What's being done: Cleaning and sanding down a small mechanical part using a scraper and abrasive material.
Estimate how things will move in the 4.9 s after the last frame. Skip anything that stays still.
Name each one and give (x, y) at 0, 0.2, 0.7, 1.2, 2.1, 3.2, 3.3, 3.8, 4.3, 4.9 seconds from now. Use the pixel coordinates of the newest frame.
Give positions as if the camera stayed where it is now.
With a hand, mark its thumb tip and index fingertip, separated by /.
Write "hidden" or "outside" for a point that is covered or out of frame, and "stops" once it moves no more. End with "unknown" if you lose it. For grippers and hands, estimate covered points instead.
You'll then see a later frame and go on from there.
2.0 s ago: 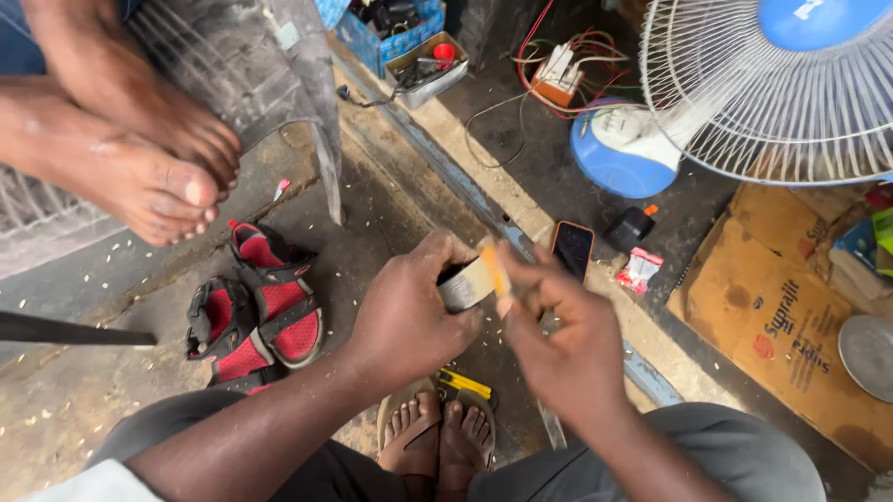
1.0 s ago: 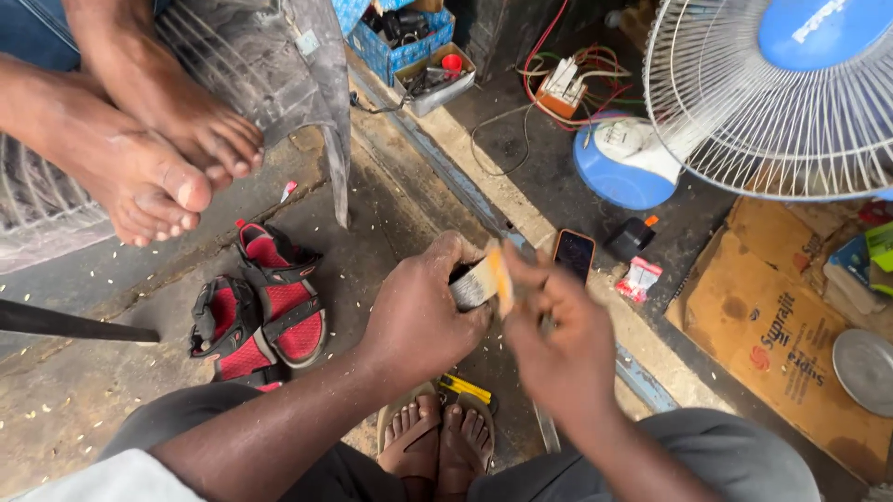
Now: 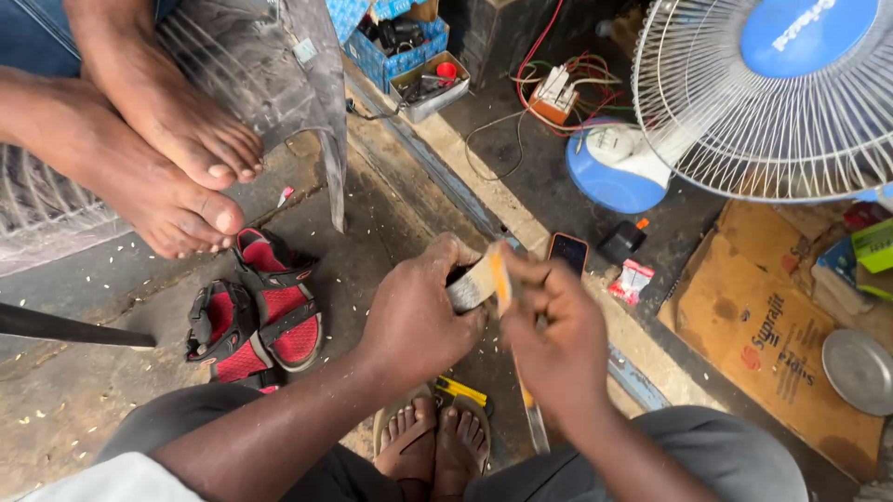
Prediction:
small grey laminated metal part: (470, 286) (469, 293) (467, 292) (464, 289) (468, 287) (462, 298) (458, 284) (454, 285) (451, 294) (464, 285)
orange hacksaw blade: (500, 278) (495, 295) (492, 290) (489, 285) (498, 266) (493, 275) (491, 272) (480, 281) (483, 285) (495, 271)
right hand: (515, 308)/(507, 270) (513, 312)/(509, 298) (508, 316)/(503, 284) (503, 306)/(503, 262) (500, 307)/(500, 265) (503, 304)/(501, 265) (499, 304)/(498, 263) (490, 313)/(488, 271) (491, 321)/(487, 273) (504, 303)/(497, 267)

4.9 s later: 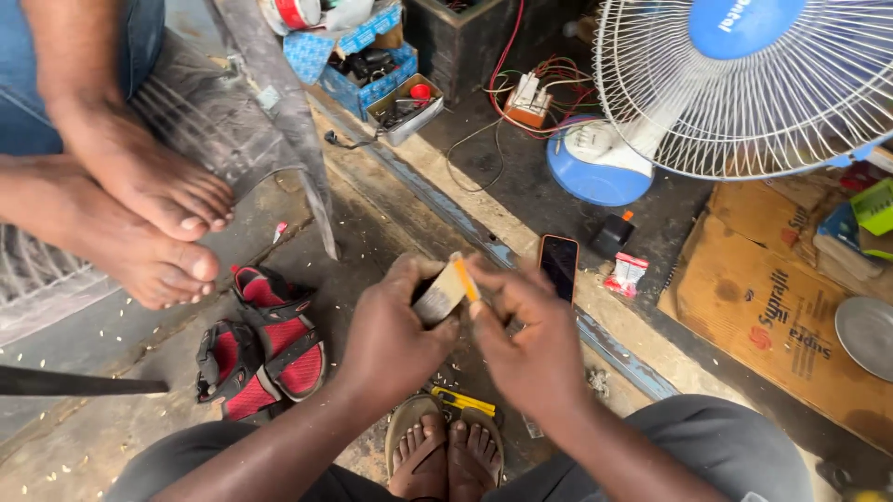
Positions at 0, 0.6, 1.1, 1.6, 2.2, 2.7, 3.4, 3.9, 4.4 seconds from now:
orange hacksaw blade: (466, 280) (467, 286) (463, 281) (461, 287) (455, 291) (448, 291) (453, 287) (452, 296) (446, 296)
left hand: (452, 314)/(444, 277) (452, 322)/(439, 261) (443, 318)/(428, 261) (439, 312)/(421, 261) (445, 308)/(427, 261) (431, 315)/(443, 280) (429, 324)/(436, 289) (435, 325)/(422, 311) (437, 313)/(421, 314)
right hand: (477, 310)/(468, 276) (479, 314)/(468, 278) (474, 317)/(468, 298) (472, 319)/(464, 278) (470, 316)/(464, 282) (469, 315)/(463, 300) (466, 314)/(459, 279) (469, 321)/(455, 288) (464, 317)/(448, 286)

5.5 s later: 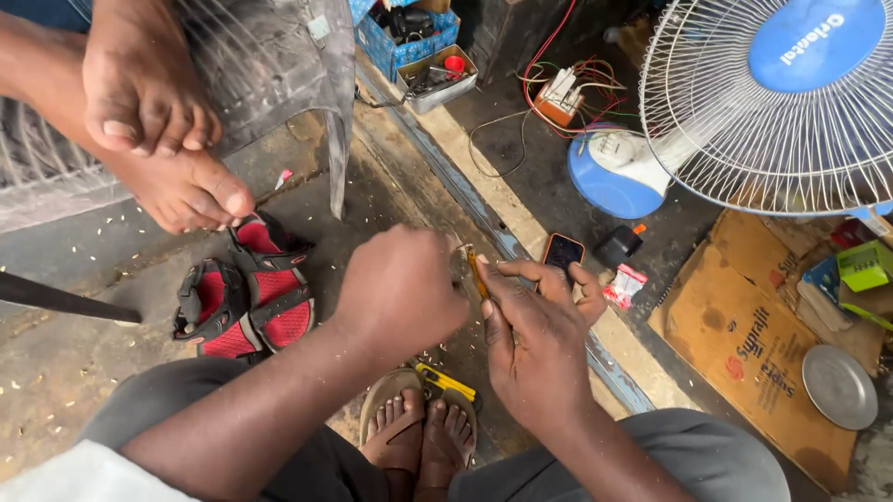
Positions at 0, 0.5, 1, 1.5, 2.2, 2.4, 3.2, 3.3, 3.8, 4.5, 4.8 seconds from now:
small grey laminated metal part: (458, 265) (458, 266) (463, 272) (466, 276) (461, 280) (452, 276) (465, 285) (452, 273) (462, 268) (455, 274) (462, 281)
orange hacksaw blade: (477, 276) (479, 276) (481, 272) (487, 267) (485, 262) (477, 270) (487, 256) (484, 268) stops
left hand: (456, 300)/(444, 285) (449, 305)/(442, 292) (457, 305)/(450, 293) (458, 308)/(448, 294) (452, 313)/(453, 282) (447, 306)/(446, 281) (454, 312)/(458, 281) (454, 301)/(455, 274) (460, 301)/(466, 266) (455, 299)/(462, 271) (457, 311)/(467, 278)
right hand: (491, 306)/(481, 264) (493, 305)/(485, 264) (496, 304)/(490, 262) (498, 297)/(496, 256) (497, 294)/(493, 253) (493, 299)/(491, 259) (494, 295)/(491, 248) (491, 302)/(490, 256) (502, 297)/(501, 252) (495, 297)/(495, 253) (503, 295)/(501, 249)

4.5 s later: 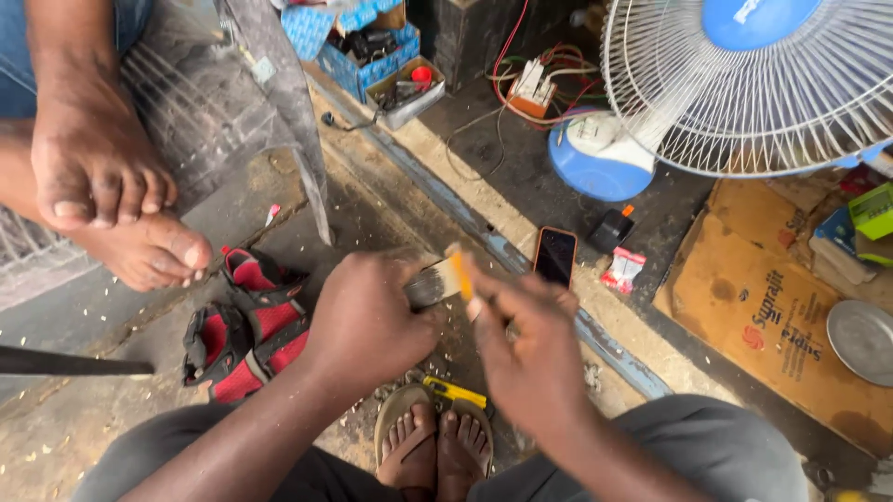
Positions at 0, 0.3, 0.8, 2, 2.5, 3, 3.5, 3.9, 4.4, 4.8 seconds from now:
orange hacksaw blade: (462, 276) (465, 271) (455, 263) (452, 278) (456, 271) (446, 261) (453, 258) (470, 274) (464, 275) (467, 255)
left hand: (434, 309)/(439, 281) (437, 320)/(444, 287) (434, 319)/(441, 285) (431, 309)/(438, 277) (431, 313)/(434, 281) (431, 315)/(425, 293) (438, 311)/(439, 286) (440, 311)/(446, 280) (434, 311)/(444, 272) (437, 312)/(436, 290)

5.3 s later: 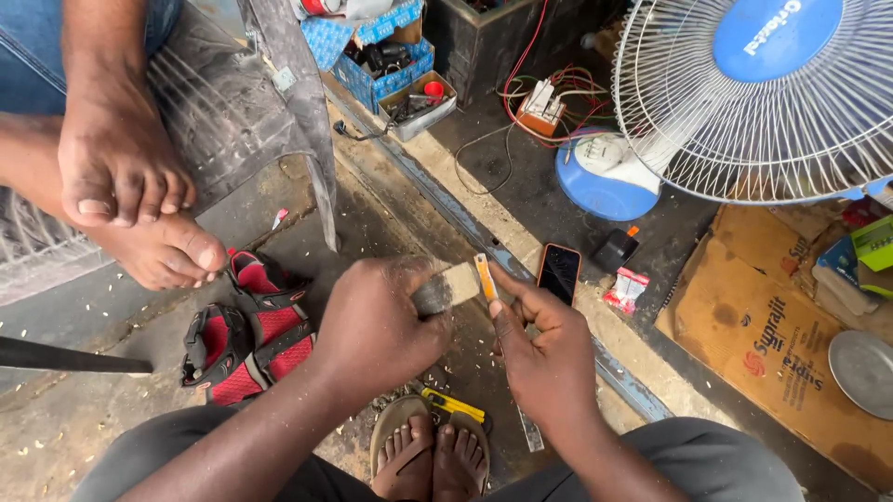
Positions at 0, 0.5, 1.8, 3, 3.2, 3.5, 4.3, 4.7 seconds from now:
small grey laminated metal part: (446, 289) (449, 293) (451, 298) (466, 311) (458, 300) (464, 314) (442, 296) (449, 303)
orange hacksaw blade: (487, 282) (504, 279) (475, 287) (486, 270) (484, 271) (480, 270) (472, 286) (471, 273)
left hand: (441, 318)/(440, 293) (440, 320)/(445, 295) (446, 324)/(445, 304) (459, 327)/(457, 306) (456, 325)/(458, 304) (453, 334)/(455, 309) (444, 324)/(436, 310) (442, 324)/(454, 290)

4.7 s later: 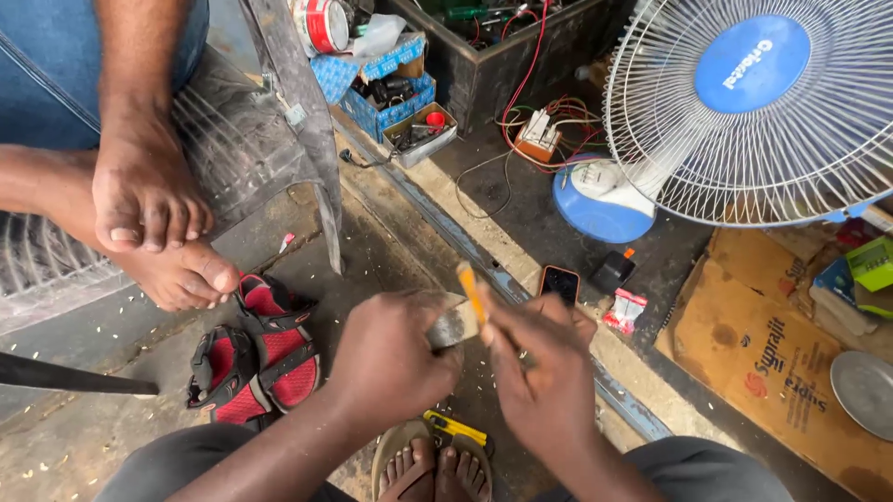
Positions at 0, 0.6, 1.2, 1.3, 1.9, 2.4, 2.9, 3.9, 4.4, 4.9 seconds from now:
small grey laminated metal part: (452, 325) (445, 312) (459, 325) (438, 311) (460, 326) (460, 325) (451, 325) (456, 325) (455, 319) (464, 313)
orange hacksaw blade: (473, 296) (472, 299) (479, 284) (464, 308) (480, 285) (479, 284) (471, 290) (478, 282) (477, 282) (506, 280)
left hand: (445, 346)/(456, 312) (448, 342)/(455, 310) (450, 343)/(456, 305) (446, 336)/(451, 309) (456, 342)/(456, 316) (455, 344)/(465, 306) (448, 345)/(451, 317) (454, 347)/(456, 311) (456, 344)/(457, 313) (454, 343)/(476, 301)
right hand: (487, 339)/(481, 293) (488, 336)/(486, 292) (489, 332)/(486, 284) (486, 341)/(482, 300) (490, 333)/(487, 287) (489, 331)/(488, 285) (482, 338)/(481, 293) (491, 329)/(489, 284) (491, 330)/(487, 289) (515, 310)/(515, 270)

